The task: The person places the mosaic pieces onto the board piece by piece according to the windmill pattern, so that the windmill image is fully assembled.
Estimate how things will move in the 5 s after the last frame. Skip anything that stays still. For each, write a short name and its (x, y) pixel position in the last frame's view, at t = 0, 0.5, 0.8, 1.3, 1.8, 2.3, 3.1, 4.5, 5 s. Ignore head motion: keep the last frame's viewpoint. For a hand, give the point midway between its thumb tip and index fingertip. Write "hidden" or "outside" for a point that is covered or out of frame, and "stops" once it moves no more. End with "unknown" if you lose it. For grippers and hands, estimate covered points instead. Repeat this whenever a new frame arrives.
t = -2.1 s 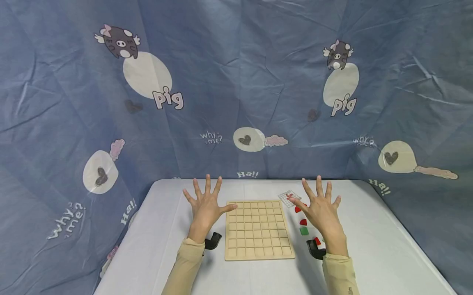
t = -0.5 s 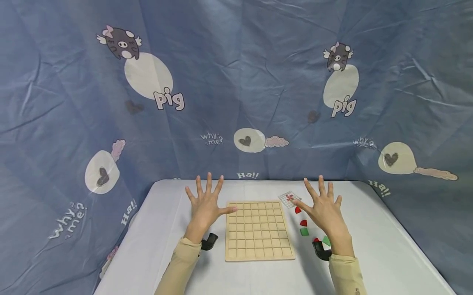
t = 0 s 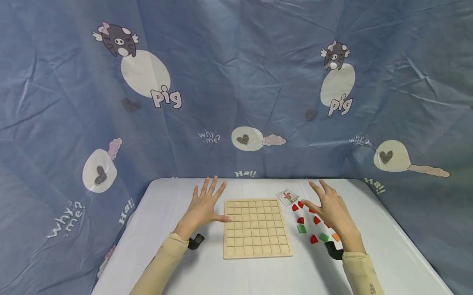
red quarter-circle mosaic piece: (301, 220) (301, 220) (301, 220) (301, 220) (300, 220) (300, 220) (298, 218) (267, 206) (256, 209)
left hand: (223, 201) (221, 226) (222, 232) unknown
right hand: (301, 192) (301, 211) (300, 218) (297, 220) (295, 221) (295, 220) (293, 219) (261, 206) (251, 209)

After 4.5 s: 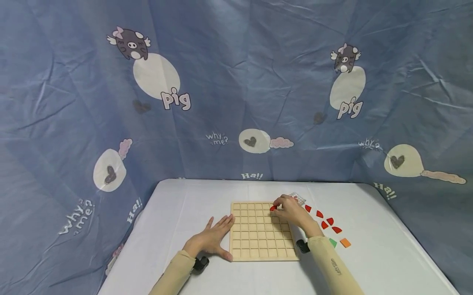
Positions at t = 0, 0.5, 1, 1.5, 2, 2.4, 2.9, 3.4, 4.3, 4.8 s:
red quarter-circle mosaic piece: (273, 208) (263, 211) stops
right hand: (268, 209) (258, 211) (256, 212) (255, 213) (254, 213) (254, 212) (259, 209) (276, 207) (296, 210) (296, 212)

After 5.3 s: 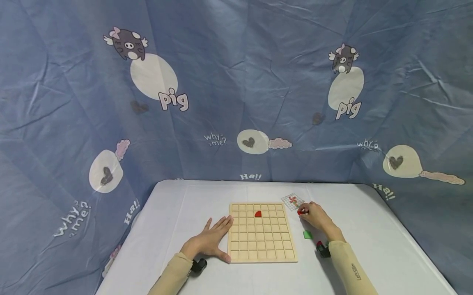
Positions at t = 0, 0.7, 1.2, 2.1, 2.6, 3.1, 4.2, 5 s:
red quarter-circle mosaic piece: (301, 212) (300, 214) (300, 214) (300, 213) (299, 214) (299, 214) (298, 215) (267, 214)
right hand: (294, 214) (295, 215) (295, 215) (294, 215) (293, 216) (293, 217) (292, 216) (262, 215)

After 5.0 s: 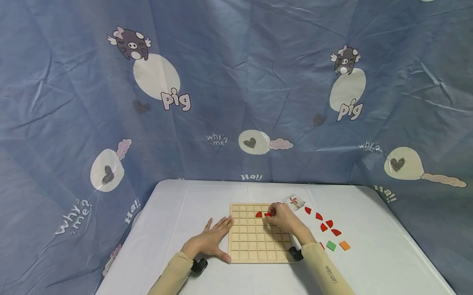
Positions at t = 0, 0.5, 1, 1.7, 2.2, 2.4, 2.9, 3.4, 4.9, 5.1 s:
red quarter-circle mosaic piece: (268, 215) (261, 218) stops
right hand: (262, 216) (254, 220) (254, 221) (254, 220) (256, 215) (260, 213) (282, 206) (302, 206) (301, 212) (302, 213)

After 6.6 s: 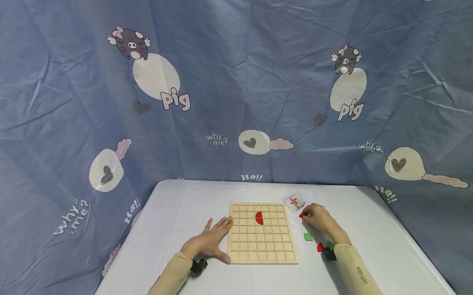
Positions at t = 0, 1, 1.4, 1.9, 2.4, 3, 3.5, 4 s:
red quarter-circle mosaic piece: (303, 215) (272, 218) (268, 220) stops
right hand: (298, 216) (267, 218) (263, 219) (263, 220) (261, 222) (261, 221) (274, 212) (302, 208)

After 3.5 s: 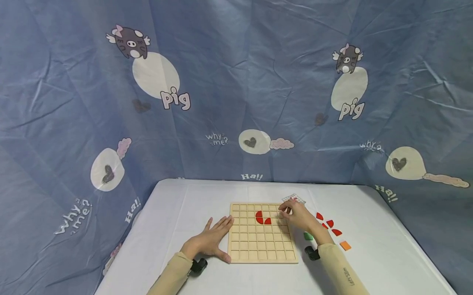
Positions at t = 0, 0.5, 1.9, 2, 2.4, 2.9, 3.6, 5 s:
red quarter-circle mosaic piece: (319, 216) hidden (319, 215) (319, 215) (318, 214) (305, 213) (277, 217) (275, 220)
right hand: (274, 212) (303, 208) (313, 217) (313, 217) (312, 217) (298, 215) (270, 219) (268, 221)

